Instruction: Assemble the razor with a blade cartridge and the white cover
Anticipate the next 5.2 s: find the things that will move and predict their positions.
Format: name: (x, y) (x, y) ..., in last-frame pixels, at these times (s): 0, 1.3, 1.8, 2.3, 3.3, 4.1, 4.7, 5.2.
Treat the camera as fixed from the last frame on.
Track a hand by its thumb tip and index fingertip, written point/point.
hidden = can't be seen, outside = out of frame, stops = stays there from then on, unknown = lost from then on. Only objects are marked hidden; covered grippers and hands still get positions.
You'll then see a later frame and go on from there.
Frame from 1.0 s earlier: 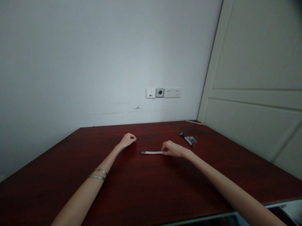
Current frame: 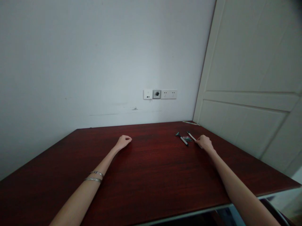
razor with gray and black handle: (183, 139) (183, 139) (183, 139) (183, 139) (183, 139) (182, 138) (154, 128) (143, 136)
white toothbrush: (194, 139) (197, 145) stops
dark green razor head: (177, 134) (177, 134) (177, 134) (177, 134) (177, 134) (177, 132) (149, 119) (140, 127)
left hand: (131, 140)/(132, 140) (133, 147)/(132, 143) (131, 145)/(130, 143) (131, 145)/(130, 142) (130, 145)/(130, 142) (130, 145)/(130, 142) (153, 129)/(153, 131) (144, 133)/(142, 139)
right hand: (196, 141)/(197, 142) (154, 137)/(153, 134) (151, 142)/(151, 140) (151, 142)/(151, 141) (184, 135)/(183, 134) (183, 140)/(184, 141) (157, 134)/(156, 134) (155, 137)/(153, 135)

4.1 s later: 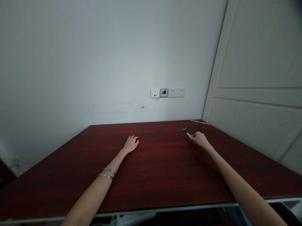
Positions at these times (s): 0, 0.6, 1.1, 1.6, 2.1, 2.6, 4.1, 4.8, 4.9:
razor with gray and black handle: (189, 135) (161, 125) (150, 132) (139, 141) (139, 142) stops
teal blade cartridge in clear case: (195, 138) (195, 138) (195, 138) (195, 138) (194, 137) hidden (151, 136) (148, 139) (148, 140)
dark green razor head: (184, 129) (156, 116) (148, 124) (139, 134) (139, 135) (140, 135) hidden hidden hidden
left hand: (138, 140)/(138, 138) (160, 126)/(159, 128) (151, 129)/(149, 135) (139, 139)/(136, 143) (140, 140)/(137, 142) (142, 138)/(137, 141) (152, 140)/(151, 136) (148, 143)/(147, 138) (148, 143)/(148, 137)
right hand: (190, 138)/(191, 139) (164, 130)/(163, 130) (161, 133)/(160, 132) (194, 136)/(190, 131) (200, 140)/(191, 135) unknown

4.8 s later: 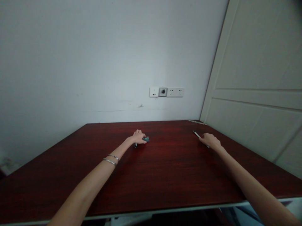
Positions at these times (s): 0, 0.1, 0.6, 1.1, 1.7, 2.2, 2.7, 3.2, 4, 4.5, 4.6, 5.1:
white toothbrush: (200, 138) (200, 138) (199, 137) (173, 133) (153, 138) (155, 143) stops
left hand: (146, 143)/(145, 138) (146, 143)/(146, 137) (136, 132)/(137, 131) (131, 135)/(133, 135) (133, 134)/(133, 137) (136, 137)/(134, 139) (132, 136)/(130, 137) (131, 137)/(130, 135) (130, 138)/(129, 135) (130, 138)/(129, 135) (129, 138)/(129, 136) (137, 140)/(133, 143)
right hand: (199, 139)/(202, 140) (200, 140)/(203, 141) (199, 140)/(201, 142) (174, 137)/(175, 138) (154, 142)/(155, 142) (159, 135)/(161, 137) (166, 137)/(167, 134) stops

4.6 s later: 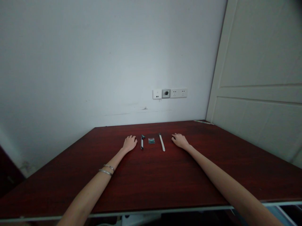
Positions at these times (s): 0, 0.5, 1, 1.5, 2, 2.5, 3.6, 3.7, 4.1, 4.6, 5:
razor with gray and black handle: (142, 143) (142, 143) (142, 142) (142, 140) (149, 133) (150, 133) (154, 141) (154, 142) (154, 144) stops
dark green razor head: (143, 136) (143, 137) (143, 137) (143, 133) (151, 125) (153, 124) (149, 131) (149, 132) (149, 134) (147, 135) (146, 138)
left hand: (136, 139)/(135, 137) (143, 142)/(140, 144) (143, 143)/(140, 145) (143, 140)/(141, 144) (149, 136)/(147, 138) (151, 135)/(149, 138) (142, 125)/(150, 127) (142, 125)/(151, 127) (144, 130)/(153, 131) stops
right hand: (172, 138)/(172, 135) (172, 138)/(172, 135) (172, 138)/(172, 135) (173, 137)/(172, 134) (153, 132)/(151, 133) (150, 131)/(149, 134) (148, 135)/(151, 139) (150, 134)/(151, 139) (150, 135)/(151, 140) (150, 136)/(150, 142) (149, 136)/(149, 143)

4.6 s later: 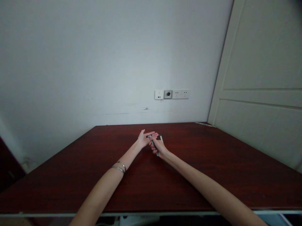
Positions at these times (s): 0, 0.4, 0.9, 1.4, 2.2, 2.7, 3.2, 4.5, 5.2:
razor with gray and black handle: (154, 145) (154, 146) (155, 144) (155, 144) (157, 129) (152, 131) (151, 134) (149, 137) (149, 137)
white toothbrush: (161, 138) (161, 138) (161, 138) (161, 138) (161, 138) (161, 138) (161, 138) (157, 129) (165, 129)
dark green razor head: (149, 136) (147, 139) (140, 139) (142, 143) (142, 143) hidden hidden hidden hidden
left hand: (145, 130)/(154, 132) (146, 131)/(154, 134) (139, 130)/(147, 132) (138, 130)/(145, 132) (147, 129)/(147, 128) (156, 136)/(156, 132) (154, 137)/(154, 135) (151, 140)/(151, 141) (150, 139)/(151, 139)
right hand: (151, 137)/(150, 143) (150, 137)/(150, 144) (152, 134)/(150, 141) (152, 134)/(150, 141) (155, 126)/(156, 127) (152, 129)/(151, 129) (165, 131)/(163, 127) (165, 131)/(157, 128) (171, 131)/(163, 128)

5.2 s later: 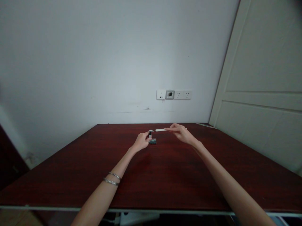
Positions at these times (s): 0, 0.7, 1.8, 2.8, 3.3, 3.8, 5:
white toothbrush: (166, 129) (161, 129) (162, 130) (159, 127) (162, 128) (163, 125) (166, 126)
left hand: (151, 139)/(151, 139) (151, 139)/(153, 138) (151, 137)/(153, 137) (154, 137)/(154, 137) (152, 138)/(152, 138) (157, 137)/(156, 138) (157, 138)/(155, 141)
right hand: (172, 131)/(164, 128) (168, 131)/(159, 128) (168, 132)/(160, 128) (167, 129)/(159, 126) (169, 131)/(160, 127) (168, 128)/(160, 124) (171, 129)/(162, 124)

